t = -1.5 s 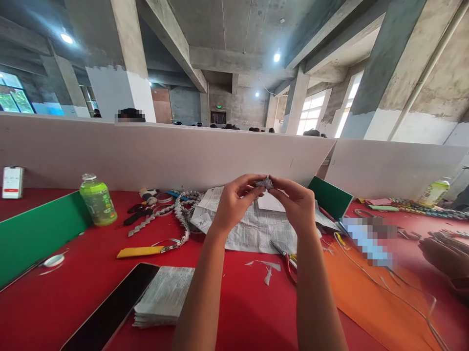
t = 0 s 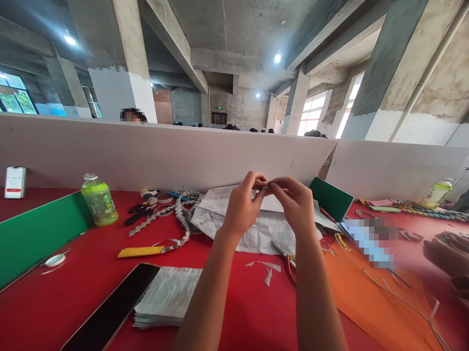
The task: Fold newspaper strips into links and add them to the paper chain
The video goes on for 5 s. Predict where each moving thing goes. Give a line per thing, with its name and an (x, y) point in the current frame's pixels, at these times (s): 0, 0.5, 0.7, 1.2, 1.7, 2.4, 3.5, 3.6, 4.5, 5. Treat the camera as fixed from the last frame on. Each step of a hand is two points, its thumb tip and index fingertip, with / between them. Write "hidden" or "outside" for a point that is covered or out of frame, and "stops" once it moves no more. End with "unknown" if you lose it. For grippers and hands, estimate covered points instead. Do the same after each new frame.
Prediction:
zigzag newspaper chain: (262, 189) (248, 222) (253, 223) (247, 225) (254, 232) (254, 246) (255, 221) (258, 229) (256, 299) (249, 337)
left hand: (270, 190)/(268, 183) (263, 186)/(264, 174) (263, 187)/(262, 175) (263, 192)/(266, 184) (259, 191)/(263, 191) (258, 194)/(261, 195) (257, 193)/(259, 193) (256, 191)/(258, 191) (259, 231)/(258, 231) (248, 260)/(247, 259)
right hand: (275, 185)/(268, 182) (273, 196)/(269, 180) (272, 196)/(267, 182) (268, 198)/(265, 189) (264, 204)/(260, 194) (264, 206)/(260, 197) (263, 204)/(261, 198) (265, 201)/(262, 194) (257, 242)/(260, 240) (247, 263)/(251, 269)

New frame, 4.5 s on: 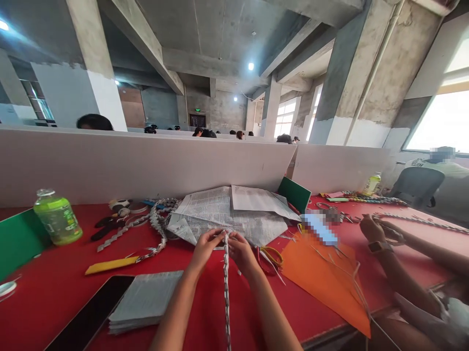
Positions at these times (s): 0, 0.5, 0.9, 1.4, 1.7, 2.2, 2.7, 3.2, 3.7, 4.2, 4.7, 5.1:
zigzag newspaper chain: (226, 288) (223, 327) (220, 321) (237, 305) (233, 279) (236, 270) (243, 259) stops
left hand: (229, 230)/(230, 230) (222, 257)/(221, 257) (221, 253)/(221, 250) (184, 275)/(184, 261) (185, 294)/(176, 280) (180, 296)/(174, 276) (180, 298)/(177, 279) (177, 294)/(173, 280) (179, 293)/(174, 282) (177, 290)/(171, 288) (172, 299)/(173, 286) (162, 291)/(160, 297)
right hand: (229, 240)/(232, 238) (220, 260)/(225, 265) (219, 264)/(225, 261) (246, 250)/(246, 253) (261, 245)/(259, 244) (250, 262)/(244, 249) (234, 273)/(228, 263) (245, 264)/(241, 252) stops

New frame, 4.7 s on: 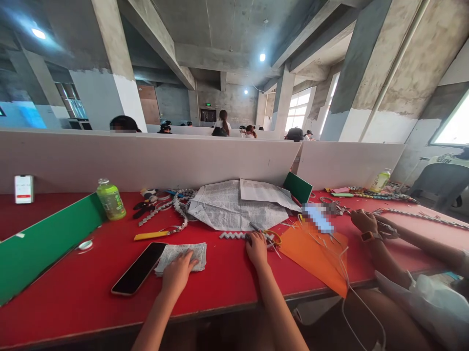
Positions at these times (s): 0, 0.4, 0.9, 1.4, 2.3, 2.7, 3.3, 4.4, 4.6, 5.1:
small newspaper piece: (185, 254) (187, 255) (184, 256) (205, 252) (221, 259) (225, 260) (250, 244) (234, 280) stops
small newspaper piece: hidden hidden hidden hidden hidden hidden (221, 256) (180, 260) stops
left hand: (194, 260)/(194, 252) (187, 253)/(185, 258) (182, 261)/(186, 263) (217, 256)/(216, 261) (225, 269)/(231, 264) (217, 271)/(227, 261) (215, 263)/(220, 258) (224, 306)/(230, 285) (224, 301)/(230, 287) (225, 269)/(223, 271)
right hand: (250, 242)/(245, 234) (250, 242)/(246, 234) (250, 242)/(246, 234) (249, 242)/(245, 235) (240, 267)/(234, 268) (235, 269)/(242, 268) (264, 245)/(262, 245) (251, 298)/(241, 292) (250, 294)/(244, 296) (248, 273)/(248, 277)

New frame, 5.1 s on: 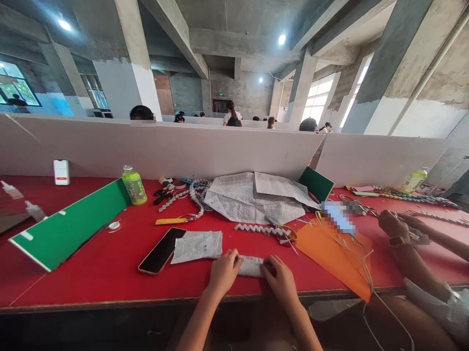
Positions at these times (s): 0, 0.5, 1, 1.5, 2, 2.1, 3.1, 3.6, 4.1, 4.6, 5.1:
small newspaper piece: (249, 266) (250, 263) (250, 263) (249, 263) (249, 259) (249, 258) (250, 263) (250, 263) (250, 263) (249, 273) (249, 282)
left hand: (241, 258)/(239, 260) (241, 256)/(236, 254) (241, 255)/(236, 253) (241, 255)/(244, 257) (244, 258)/(244, 256) (243, 260)/(244, 256) (237, 267)/(242, 255) (237, 264)/(242, 255) (238, 270)/(247, 259) (238, 292)/(245, 274) (239, 293)/(246, 286)
right hand: (264, 264)/(264, 268) (264, 260)/(265, 263) (264, 260)/(265, 262) (263, 259)/(256, 262) (255, 258)/(256, 258) (255, 259)/(256, 258) (266, 273)/(256, 260) (271, 275)/(256, 261) (266, 275)/(256, 262) (262, 292)/(255, 271) (268, 291)/(265, 291)

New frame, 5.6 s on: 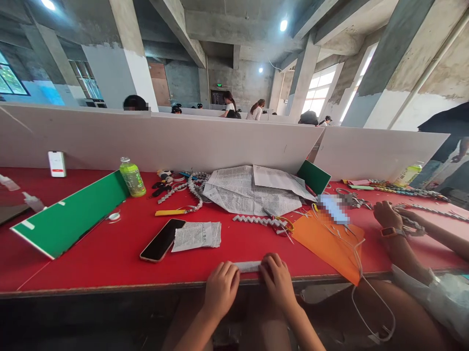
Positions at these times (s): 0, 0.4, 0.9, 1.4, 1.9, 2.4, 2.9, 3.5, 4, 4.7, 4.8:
left hand: (237, 270)/(239, 274) (236, 262)/(236, 263) (234, 264)/(240, 261) (235, 265)/(243, 260) (241, 265)/(241, 259) (235, 268)/(242, 260) (228, 272)/(240, 260) (238, 281)/(244, 271) (237, 274)/(238, 281) (237, 270)/(237, 275) (235, 269)/(236, 275)
right hand: (264, 265)/(262, 267) (261, 260)/(261, 263) (261, 259)/(258, 259) (258, 264)/(253, 265) (251, 266)/(253, 264) (259, 269)/(253, 264) (272, 273)/(255, 263) (260, 279)/(255, 276) (258, 273)/(257, 278) (258, 271)/(255, 274) (259, 271)/(255, 274)

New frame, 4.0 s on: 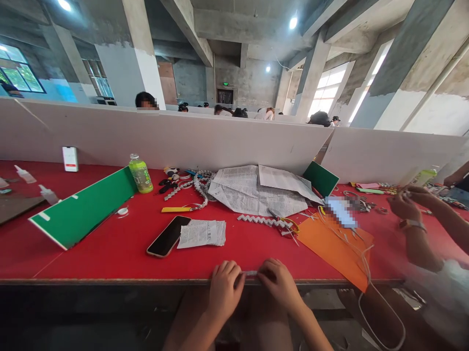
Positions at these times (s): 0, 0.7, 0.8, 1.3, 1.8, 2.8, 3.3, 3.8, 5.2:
small newspaper piece: (250, 273) (250, 274) (249, 274) (249, 274) (252, 274) (259, 210) (256, 214) (260, 216) (251, 212)
left hand: (241, 273)/(242, 280) (241, 269)/(241, 274) (240, 268)/(240, 274) (239, 269)/(244, 266) (230, 274)/(247, 276) (255, 216)/(258, 216) (256, 221)/(260, 217) (259, 225)/(263, 229) (246, 217)/(248, 217)
right hand: (262, 273)/(261, 278) (262, 271)/(259, 274) (263, 271)/(259, 274) (265, 274)/(258, 272) (273, 276)/(264, 274) (267, 199)/(268, 197) (262, 204)/(265, 202) unknown

